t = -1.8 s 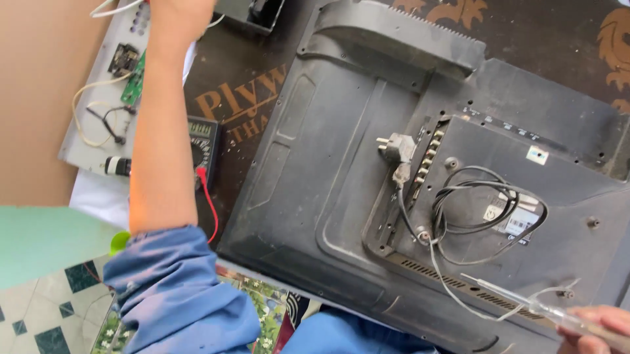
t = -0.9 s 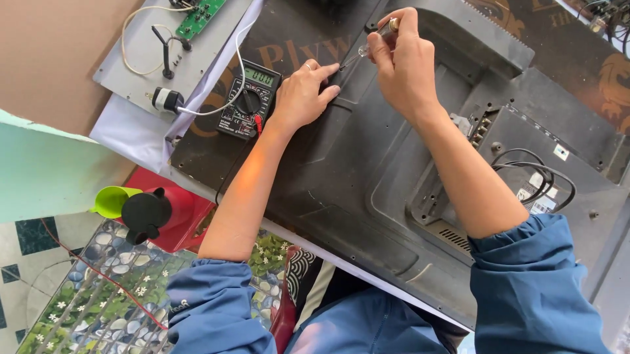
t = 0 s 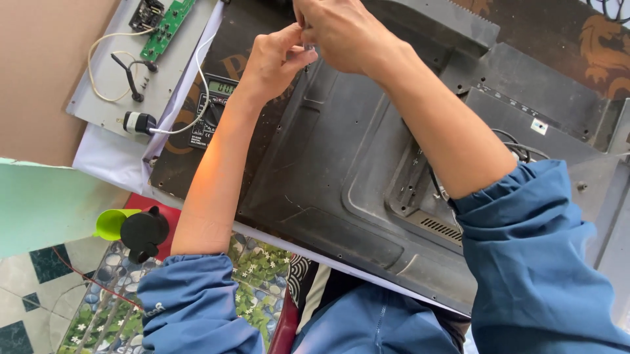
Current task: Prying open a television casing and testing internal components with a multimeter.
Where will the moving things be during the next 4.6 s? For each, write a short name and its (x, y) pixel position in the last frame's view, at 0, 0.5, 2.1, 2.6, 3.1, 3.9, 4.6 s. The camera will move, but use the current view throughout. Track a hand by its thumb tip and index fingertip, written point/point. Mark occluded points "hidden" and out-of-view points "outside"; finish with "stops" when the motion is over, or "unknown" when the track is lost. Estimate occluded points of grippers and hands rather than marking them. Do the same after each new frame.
clear-handled tester screwdriver: (308, 43) hidden (305, 43) (307, 41) (312, 35) (322, 22) (567, 159)
left hand: (312, 53)/(320, 38) (302, 48)/(311, 24) (313, 52)/(306, 47) (309, 54)/(314, 45) (313, 53)/(298, 51) (303, 67)/(312, 56) (292, 63)/(288, 69)
right hand: (315, 36)/(311, 28) outside/(310, 21) (309, 39)/(317, 42) (322, 35)/(317, 40) (301, 39)/(310, 44) (349, 26)/(351, 31) (596, 169)/(614, 173)

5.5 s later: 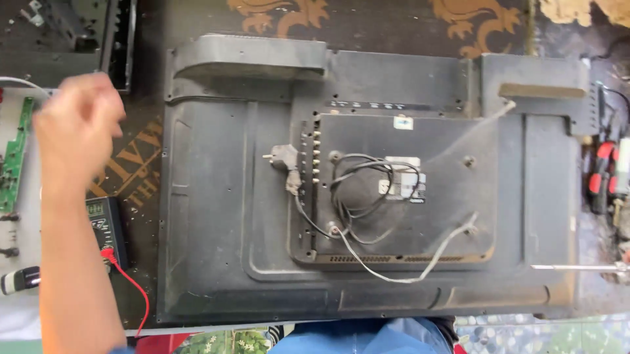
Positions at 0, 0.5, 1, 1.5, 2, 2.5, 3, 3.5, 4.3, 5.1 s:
clear-handled tester screwdriver: (557, 285) (612, 338) (603, 320) outside (583, 257) (578, 255) (517, 233) (506, 242) (554, 240) (608, 278)
dark grey flat-screen television: (372, 183) (348, 166) (390, 190) (406, 202) stops
bent grey wire: (406, 281) (406, 281) (406, 281) (406, 281) (473, 245) (463, 246) (470, 248) (477, 251) (476, 251) (496, 256)
left hand: (109, 99)/(113, 87) (142, 206)/(145, 212) (180, 236)/(185, 229) (187, 254)/(184, 236) (475, 293)/(479, 269) (466, 269)/(467, 260) (469, 271)/(472, 262) (476, 276)/(474, 267) (464, 267)/(469, 260) (488, 265)/(503, 241)

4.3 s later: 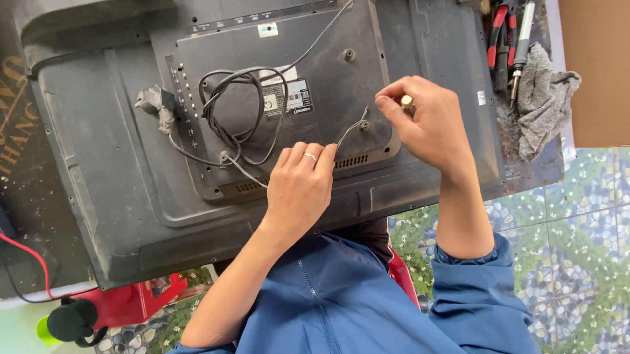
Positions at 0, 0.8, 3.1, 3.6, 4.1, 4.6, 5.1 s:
clear-handled tester screwdriver: (400, 104) (400, 112) hidden hidden hidden (488, 156) (484, 160)
bent grey wire: (342, 139) (347, 135) (314, 181) (261, 170) (256, 180) (240, 178) (312, 186)
left hand: (327, 156)/(332, 148) (343, 145)/(350, 117) (357, 118)/(361, 130) (375, 113)/(370, 130) (360, 142)/(372, 144) (365, 141)/(363, 130) (354, 122)/(360, 129)
right hand: (385, 96)/(383, 101) (432, 74)/(417, 91) unknown

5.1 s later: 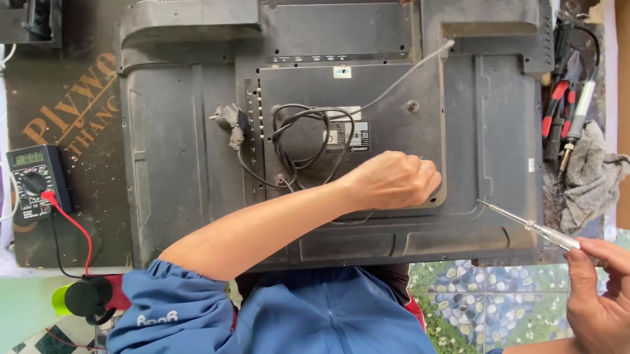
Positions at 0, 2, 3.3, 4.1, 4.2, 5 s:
clear-handled tester screwdriver: (537, 229) (471, 186) (311, 187) (290, 184) (289, 178) (273, 189)
bent grey wire: (360, 220) (345, 232) stops
coiled black power cord with plug: (300, 141) (300, 141) (301, 156) (339, 163) stops
left hand: (412, 167)/(416, 175) (144, 99)/(141, 81) (272, 198)/(265, 199) (293, 190)/(292, 182) (294, 189)/(296, 182) (292, 187)/(286, 181)
right hand: (579, 249)/(587, 244) (520, 200)/(504, 168) (331, 187)/(342, 173) (326, 181)/(279, 186) (287, 193)/(264, 177) (245, 189)/(254, 171)

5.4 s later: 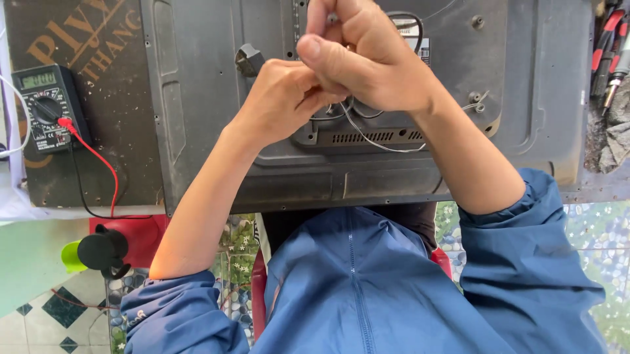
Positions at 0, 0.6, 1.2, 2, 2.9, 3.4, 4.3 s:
clear-handled tester screwdriver: (332, 59) (328, 65) (339, 67) (354, 62) hidden hidden hidden
bent grey wire: (408, 150) (408, 150) (408, 150) (408, 150) (408, 150) (408, 150) (477, 101)
left hand: (342, 90)/(338, 97) (345, 95)/(328, 98) (344, 92)/(329, 89) (326, 86)/(320, 94) (351, 95)/(334, 88) (327, 86)/(330, 81) (350, 89)/(332, 89)
right hand: (308, 41)/(317, 41) (302, 47)/(306, 60) (308, 24)/(349, 91) (330, 45)/(339, 51) (324, 36)/(353, 88) (344, 29)/(355, 55) (308, 29)/(344, 67)

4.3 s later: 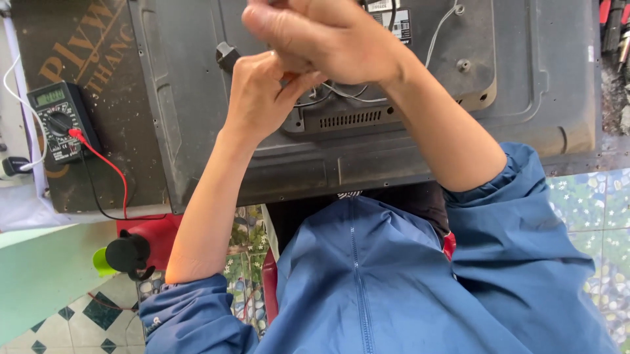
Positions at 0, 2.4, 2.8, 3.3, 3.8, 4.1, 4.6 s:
left hand: (323, 70)/(308, 74) outside (229, 33)/(228, 1) (287, 2)/outside outside outside outside
right hand: (255, 9)/(300, 44) outside outside outside outside outside outside

